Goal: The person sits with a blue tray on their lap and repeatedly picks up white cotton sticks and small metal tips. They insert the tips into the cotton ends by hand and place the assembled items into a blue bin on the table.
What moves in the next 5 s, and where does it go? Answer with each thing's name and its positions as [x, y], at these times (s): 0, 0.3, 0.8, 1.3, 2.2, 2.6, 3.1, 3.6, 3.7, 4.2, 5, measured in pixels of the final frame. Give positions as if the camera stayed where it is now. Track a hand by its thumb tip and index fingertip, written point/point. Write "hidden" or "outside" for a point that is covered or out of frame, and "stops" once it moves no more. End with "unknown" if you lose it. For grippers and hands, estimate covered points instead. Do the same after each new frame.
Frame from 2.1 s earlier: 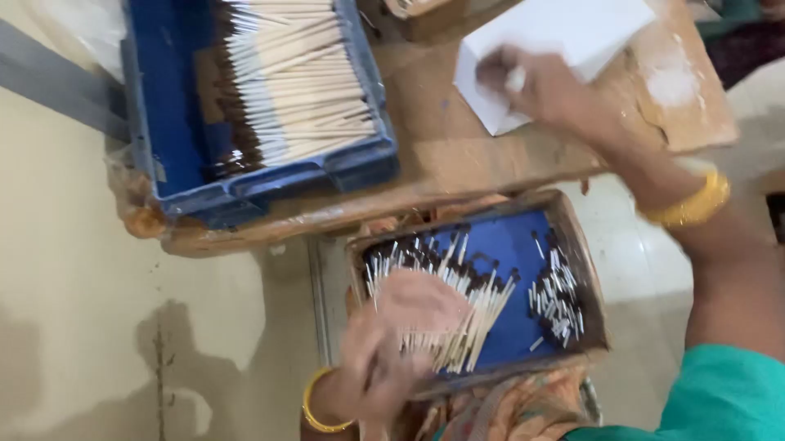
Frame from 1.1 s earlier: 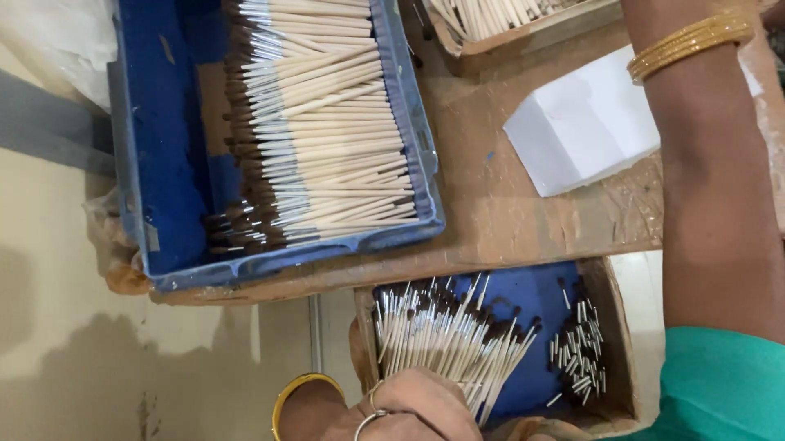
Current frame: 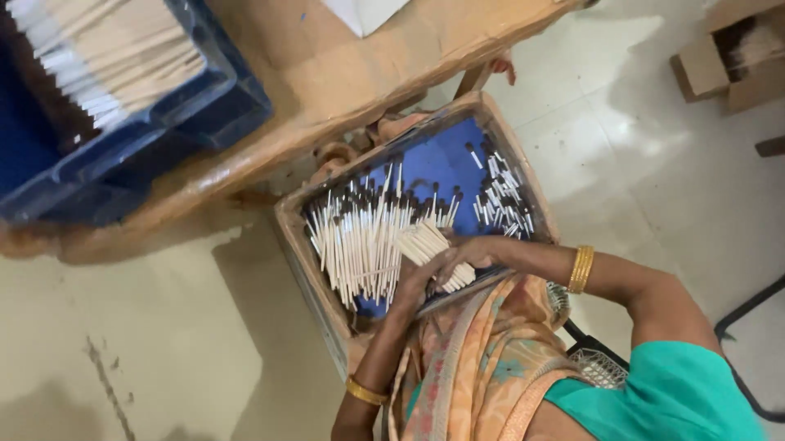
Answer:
bundle of wooden sticks: [434, 254] [411, 244] [429, 257] stops
left hand: [451, 254]/[447, 233] [428, 236]/[421, 223] [444, 256]/[440, 238] [438, 250]/[430, 232] [435, 251]/[432, 235] [443, 251]/[436, 233] [435, 251]/[431, 234] stops
right hand: [440, 273]/[424, 259] [441, 277]/[431, 256] [445, 244]/[442, 238] [456, 245]/[456, 245] [466, 244]/[452, 237] [442, 236]/[436, 233] [467, 255]/[447, 251] [467, 259]/[443, 257] [459, 253]/[447, 248] [457, 221]/[454, 219] [460, 255]/[441, 255]

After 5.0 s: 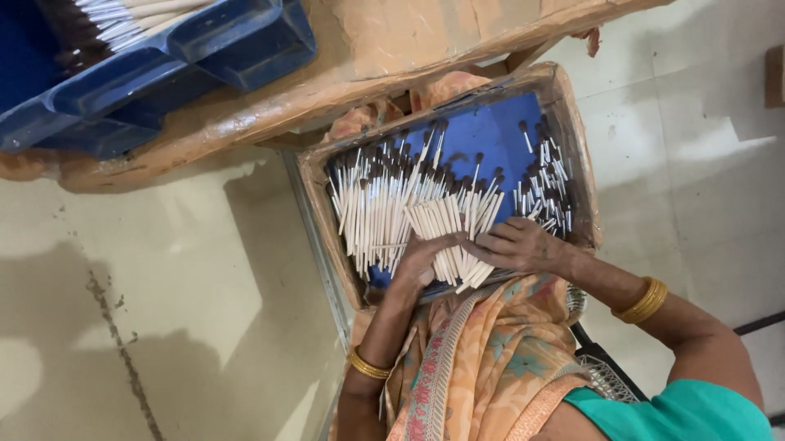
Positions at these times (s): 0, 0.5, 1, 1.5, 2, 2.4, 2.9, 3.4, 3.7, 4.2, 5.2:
bundle of wooden sticks: [446, 241] [447, 240] [453, 241] [450, 241] [455, 244] [448, 241] [459, 239] [454, 241] [460, 237] [464, 236] [469, 236]
left hand: [458, 239]/[458, 221] [462, 237]/[460, 222] [468, 242]/[467, 219] [462, 237]/[460, 221] [460, 239]/[457, 222] [462, 236]/[459, 221] [474, 244]/[467, 223] stops
right hand: [484, 247]/[465, 244] [483, 237]/[481, 232] [485, 218]/[484, 230] [488, 248]/[471, 241] [493, 265]/[465, 250] [490, 243]/[478, 233] [478, 222]/[481, 196] [489, 224]/[487, 219] [482, 222]/[479, 218] [474, 225]/[475, 208] [477, 234]/[478, 227]

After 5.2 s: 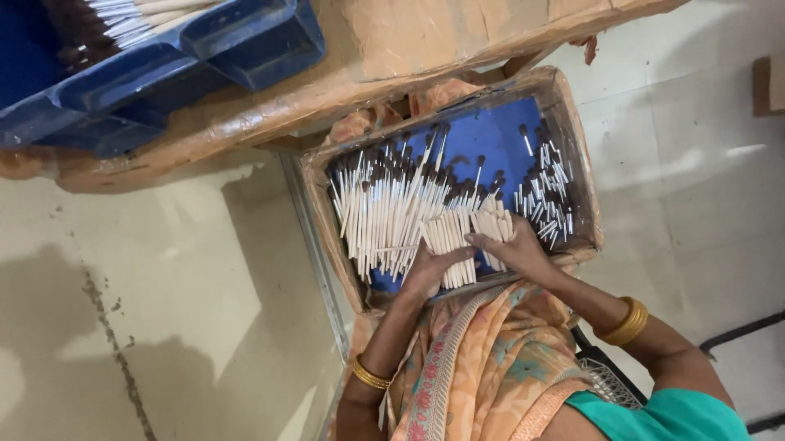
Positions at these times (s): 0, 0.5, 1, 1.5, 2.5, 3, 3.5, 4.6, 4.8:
bundle of wooden sticks: [466, 239] [465, 246] [468, 261] [470, 249] [468, 266] [491, 237] [482, 220] [491, 225] [482, 225]
left hand: [469, 249]/[464, 225] [459, 260]/[467, 237] [446, 264]/[451, 252] [450, 257]/[455, 222] [451, 262]/[462, 233] [455, 260]/[460, 217] [458, 255]/[458, 219] [455, 252]/[464, 218] [461, 246]/[460, 225]
right hand: [474, 237]/[475, 229] [486, 265]/[483, 239] [487, 272]/[470, 263] [482, 248]/[459, 241] [488, 267]/[460, 255] [478, 245]/[475, 228] [469, 230]/[467, 214] [473, 238]/[468, 221] [469, 236]/[470, 221]

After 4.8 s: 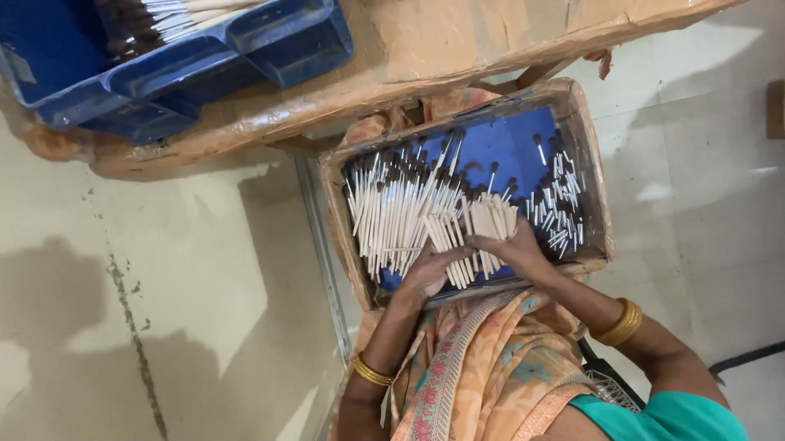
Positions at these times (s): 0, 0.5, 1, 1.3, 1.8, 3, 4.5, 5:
bundle of wooden sticks: [489, 229] [493, 234] [481, 251] [502, 229] [486, 237] [445, 3] [609, 16] [606, 12]
left hand: [467, 249]/[467, 228] [451, 250]/[468, 223] [459, 257]/[470, 222] [459, 248]/[473, 211] [463, 248]/[475, 203] [492, 45]/outside [502, 6]/outside outside
right hand: [476, 239]/[478, 225] [493, 258]/[492, 229] [488, 266]/[462, 255] [480, 238]/[475, 215] [468, 254]/[469, 222] [450, 102]/[460, 46] [577, 7]/outside [561, 11]/[584, 2]

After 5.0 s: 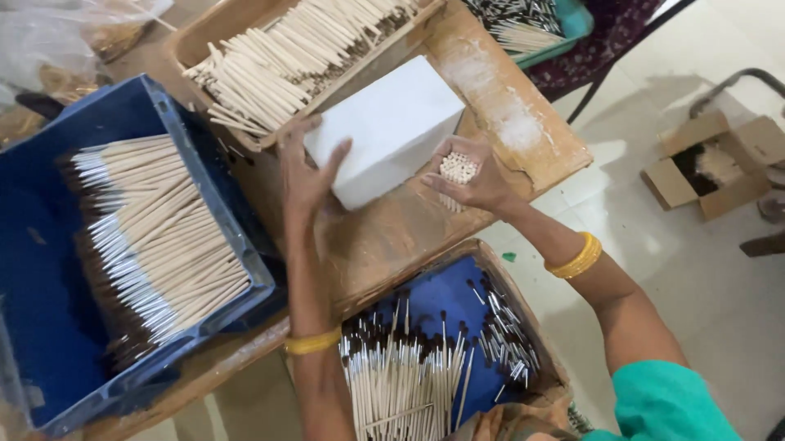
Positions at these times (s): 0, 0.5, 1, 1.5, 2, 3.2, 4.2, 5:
bundle of wooden sticks: [456, 175] [469, 153] [477, 113] [407, 125] [409, 113] hidden [402, 364] [385, 374]
white cardboard box cover: [384, 131] [388, 136] [287, 113] [293, 116] [333, 104] [387, 135] [370, 140] hidden
left hand: [351, 152]/[319, 125] [379, 202]/[323, 158] [257, 193]/[276, 169] [256, 194]/[280, 175] [292, 183]/[312, 171] [387, 199]/[342, 153] [421, 363]/[425, 351] [405, 381]/[396, 362]
right hand: [425, 182]/[438, 172] [443, 144]/[457, 140] [460, 90]/[476, 90] [385, 124]/[398, 117] [391, 111]/[400, 101] unknown

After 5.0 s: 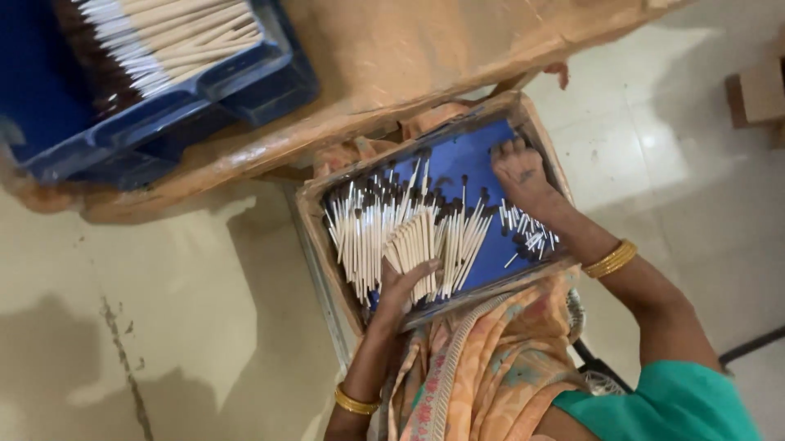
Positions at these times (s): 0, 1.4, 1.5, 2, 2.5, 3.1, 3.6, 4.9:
bundle of wooden sticks: [413, 251] [431, 249] [430, 248] [385, 252] [392, 259] [408, 245] [427, 245] [428, 250]
metal brush tip with dark bristles: hidden [469, 221] [458, 204] hidden hidden hidden hidden hidden
left hand: [434, 261]/[426, 243] [455, 265]/[449, 241] [451, 259]/[444, 240] [411, 255]/[397, 244] [415, 270]/[402, 256] [430, 253]/[418, 231] [444, 262]/[444, 240] [450, 259]/[435, 229]
right hand: [502, 165]/[498, 150] [470, 213]/[468, 211] [462, 215]/[462, 214] [466, 207]/[469, 200] [503, 181]/[501, 174] [487, 173]/[482, 162] [481, 193]/[477, 198] [475, 192]/[469, 195]

